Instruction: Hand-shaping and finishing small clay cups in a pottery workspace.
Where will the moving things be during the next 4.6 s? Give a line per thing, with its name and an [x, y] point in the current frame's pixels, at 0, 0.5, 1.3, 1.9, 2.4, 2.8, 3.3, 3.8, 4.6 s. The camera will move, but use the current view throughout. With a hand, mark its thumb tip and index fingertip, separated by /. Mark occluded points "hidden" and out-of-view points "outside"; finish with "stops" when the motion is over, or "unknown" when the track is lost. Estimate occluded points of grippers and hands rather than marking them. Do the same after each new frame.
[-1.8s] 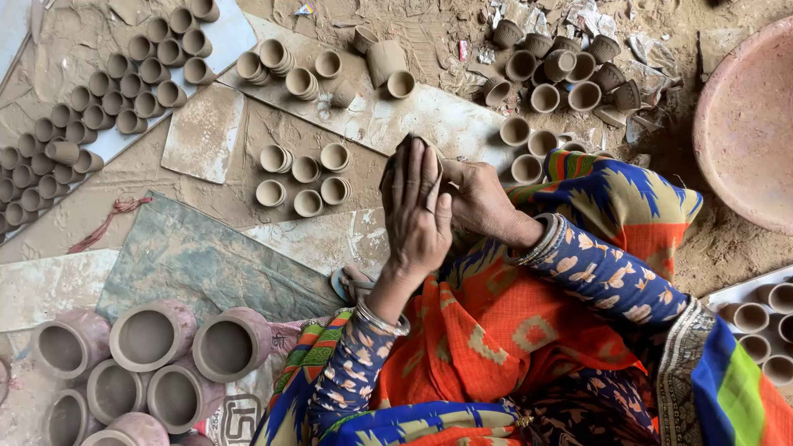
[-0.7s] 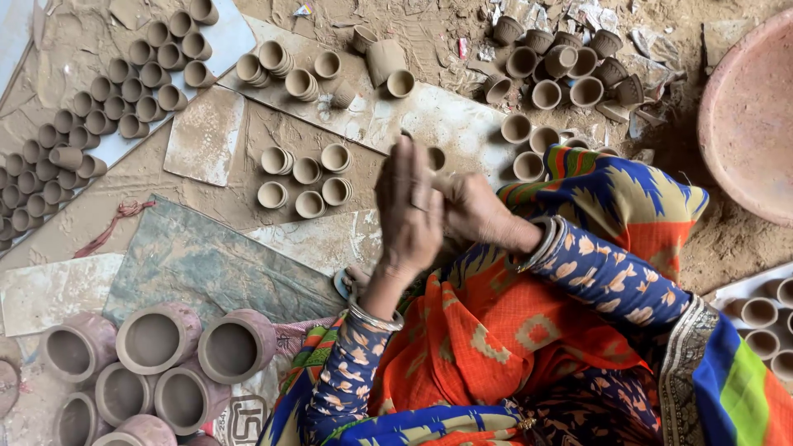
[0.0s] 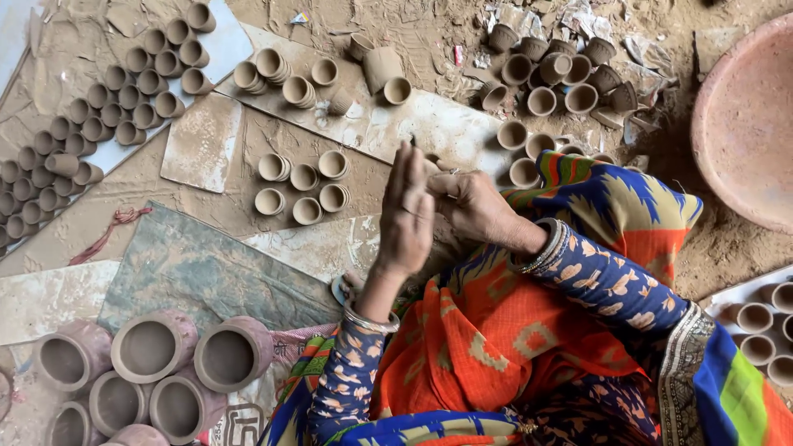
small ribbed clay cup: [431, 180] [412, 196] [412, 182] [437, 175] [466, 176] [484, 186] [530, 138] [446, 157] [470, 161]
worn sandpaper piece: [413, 149] [411, 173] [383, 186] [374, 177] [281, 174] [398, 136] [379, 105] [387, 140] [394, 173]
left hand: [427, 193]/[413, 149] [378, 179]/[403, 151] [355, 169]/[377, 145] [339, 169]/[360, 145] [328, 209]/[298, 157] [417, 178]/[402, 125] [382, 152]/[372, 87] [377, 218]/[359, 145] [392, 196]/[381, 149]
right hand: [430, 205]/[420, 189] [427, 223]/[417, 206] [429, 207]/[419, 195] [458, 142]/[428, 152] [480, 136]/[432, 150] [502, 156]/[463, 139] [559, 75]/[489, 101] [465, 134]/[431, 151] [480, 122]/[447, 148]

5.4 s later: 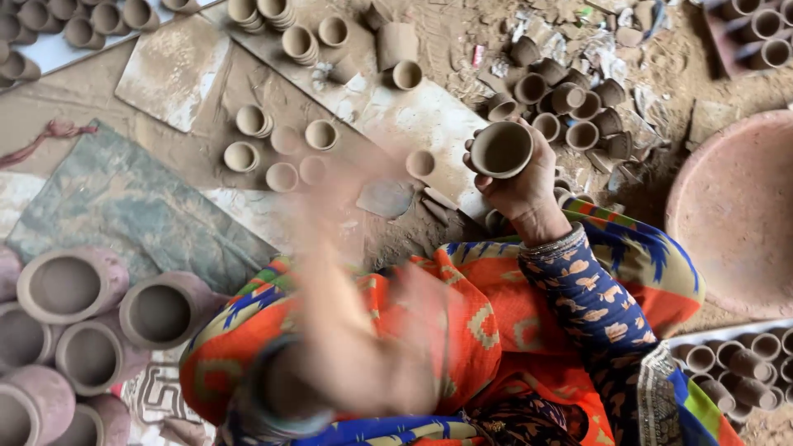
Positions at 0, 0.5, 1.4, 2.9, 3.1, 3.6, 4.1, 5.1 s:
small ribbed clay cup: [502, 150] [503, 152] [522, 159] [488, 171] [483, 174] [478, 174] [472, 191] hidden
worn sandpaper piece: [385, 198] [385, 198] [393, 206] [434, 137] [441, 155] [431, 123] [462, 185] [428, 175]
left hand: [422, 246]/[390, 188] [379, 158]/[370, 141] [397, 218]/[398, 200] [399, 163]/[404, 137] [410, 176]/[413, 153] [400, 185]/[392, 159] [490, 237]/[508, 179] [426, 162]/[434, 153]
right hand: [524, 121]/[497, 124] [527, 125]/[488, 130] [547, 129]/[503, 135] [512, 135]/[472, 146] [509, 139]/[467, 151] [504, 144]/[464, 148] [476, 205]/[456, 174] [438, 208]/[451, 214]

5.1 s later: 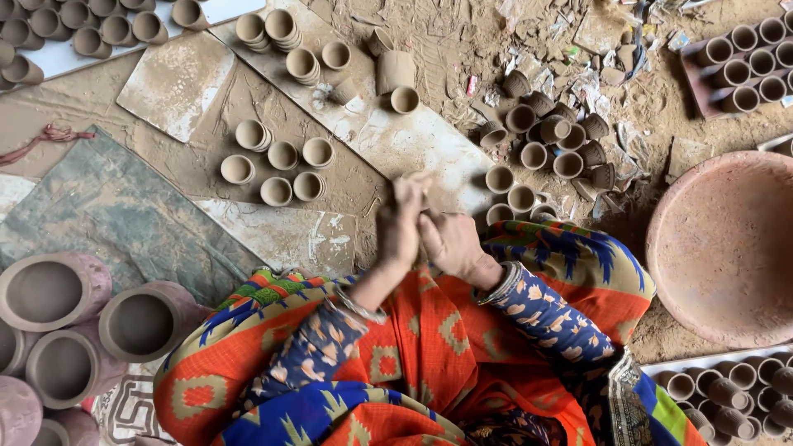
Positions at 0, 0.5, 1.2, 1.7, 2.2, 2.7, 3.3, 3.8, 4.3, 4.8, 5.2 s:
small ribbed clay cup: hidden hidden hidden hidden [453, 212] [433, 184] [416, 177] [419, 173] [400, 191] [422, 183] [422, 184]
worn sandpaper piece: [415, 198] hidden hidden hidden [378, 201] [351, 214] [367, 210] [363, 209] [373, 216] [371, 208] [373, 203]
left hand: [413, 185]/[421, 177] [458, 236]/[460, 196] [424, 188]/[429, 168] [436, 193]/[434, 164] [357, 157]/[379, 155] [324, 185]/[340, 164] [344, 181]/[361, 162] [339, 179]/[355, 160] [357, 179]/[377, 158] stops
right hand: [424, 229]/[436, 235] [423, 214]/[425, 225] [409, 229]/[417, 198] [420, 220]/[416, 215] [471, 175]/[434, 186] [470, 157]/[423, 151] [453, 163]/[409, 176] [452, 164]/[406, 175] [428, 192]/[410, 200] [458, 163]/[424, 166] [456, 164]/[422, 166]

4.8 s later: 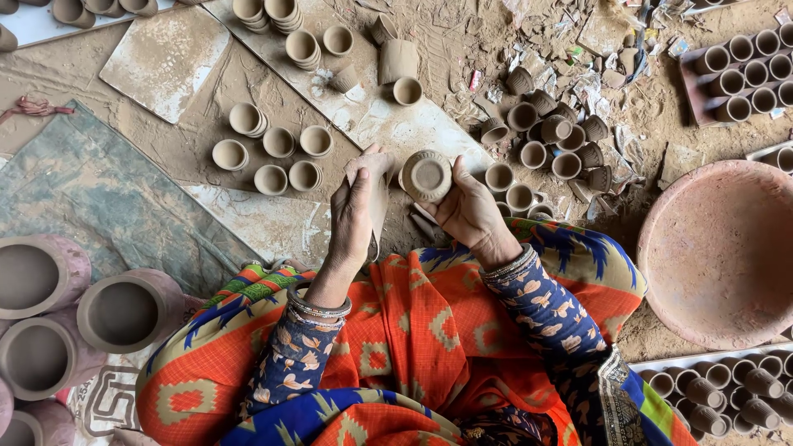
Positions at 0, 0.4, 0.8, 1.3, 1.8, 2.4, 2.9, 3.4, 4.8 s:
small ribbed clay cup: [426, 176] [426, 176] [419, 190] [420, 178] [407, 193] [415, 186] [418, 178] [416, 184] [422, 184]
worn sandpaper piece: [375, 198] [378, 194] [391, 183] [387, 176] [379, 165] [395, 190] [369, 184] [387, 173] [405, 156]
left hand: [363, 169]/[376, 146] [367, 171]/[380, 145] [393, 183]/[402, 150] [391, 182]/[400, 144] [382, 172]/[378, 138] [398, 188]/[375, 156] [343, 155]/[358, 117] [395, 185]/[403, 142] [418, 197]/[413, 154]
right hand: [465, 157]/[429, 158] [463, 158]/[427, 158] [440, 187]/[418, 176] [427, 204]/[417, 171] [410, 222]/[405, 210] [414, 212]/[411, 204] [432, 202]/[417, 164] [422, 211]/[417, 196] [421, 212]/[415, 195]

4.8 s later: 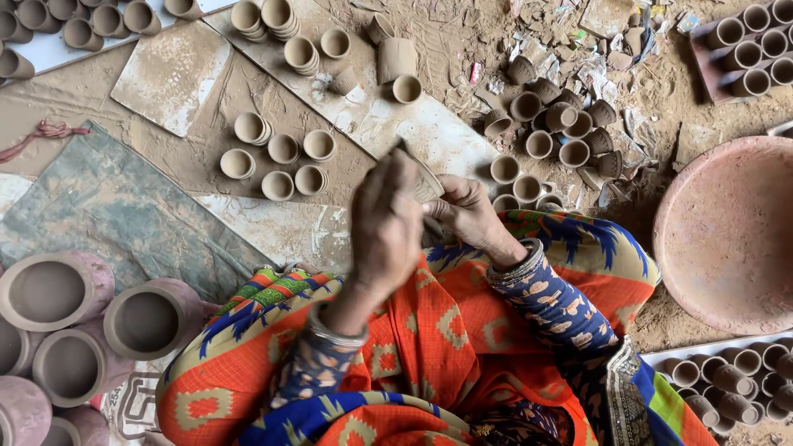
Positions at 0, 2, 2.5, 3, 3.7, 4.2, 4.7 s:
small ribbed clay cup: [423, 181] [289, 148] [277, 127] stops
worn sandpaper piece: [399, 155] hidden hidden hidden [333, 155] [328, 167] [326, 180]
small ribbed clay cup: [504, 168] [504, 168] [504, 168] [504, 168] [473, 136] [469, 100] [483, 132]
right hand: [423, 209]/[416, 193] [306, 162]/[298, 157] [454, 103]/[460, 75] [520, 158]/[525, 149] [465, 146]/[465, 140] [501, 96]/[488, 104] [511, 120]/[467, 115]

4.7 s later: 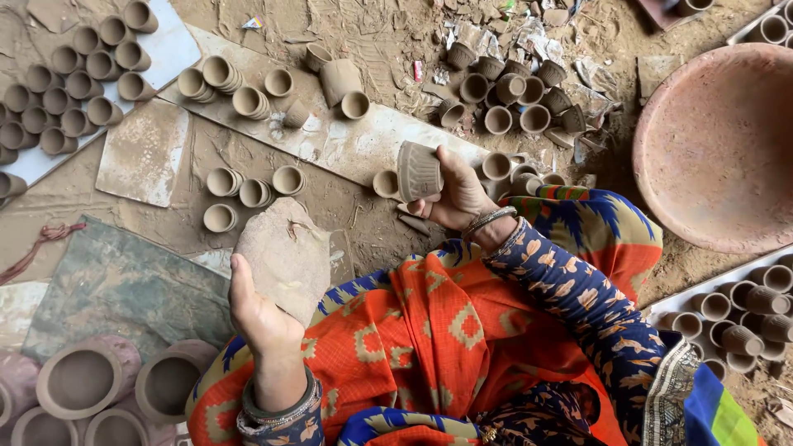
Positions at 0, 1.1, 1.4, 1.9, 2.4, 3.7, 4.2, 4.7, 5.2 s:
worn sandpaper piece: [285, 260] [331, 209] [367, 214] [370, 214] [373, 214] [374, 194] [360, 192] [372, 191] [370, 184]
small ribbed clay cup: [420, 172] [378, 205] [391, 227] [383, 210] [399, 204] [391, 190] [388, 200] [393, 196] [396, 192]
left hand: [230, 257]/[256, 226] [333, 238]/[333, 200] [382, 208]/[362, 173] [372, 204]/[358, 172] [394, 224]/[373, 192] [395, 218]/[378, 192] [377, 208]/[371, 188] [392, 214]/[381, 192] [382, 208]/[372, 184]
right hand: [450, 147]/[409, 152] [398, 229]/[389, 214] [392, 233]/[385, 224] [394, 237]/[387, 227] [400, 226]/[398, 214] [400, 215]/[401, 208] [397, 220]/[392, 207] stops

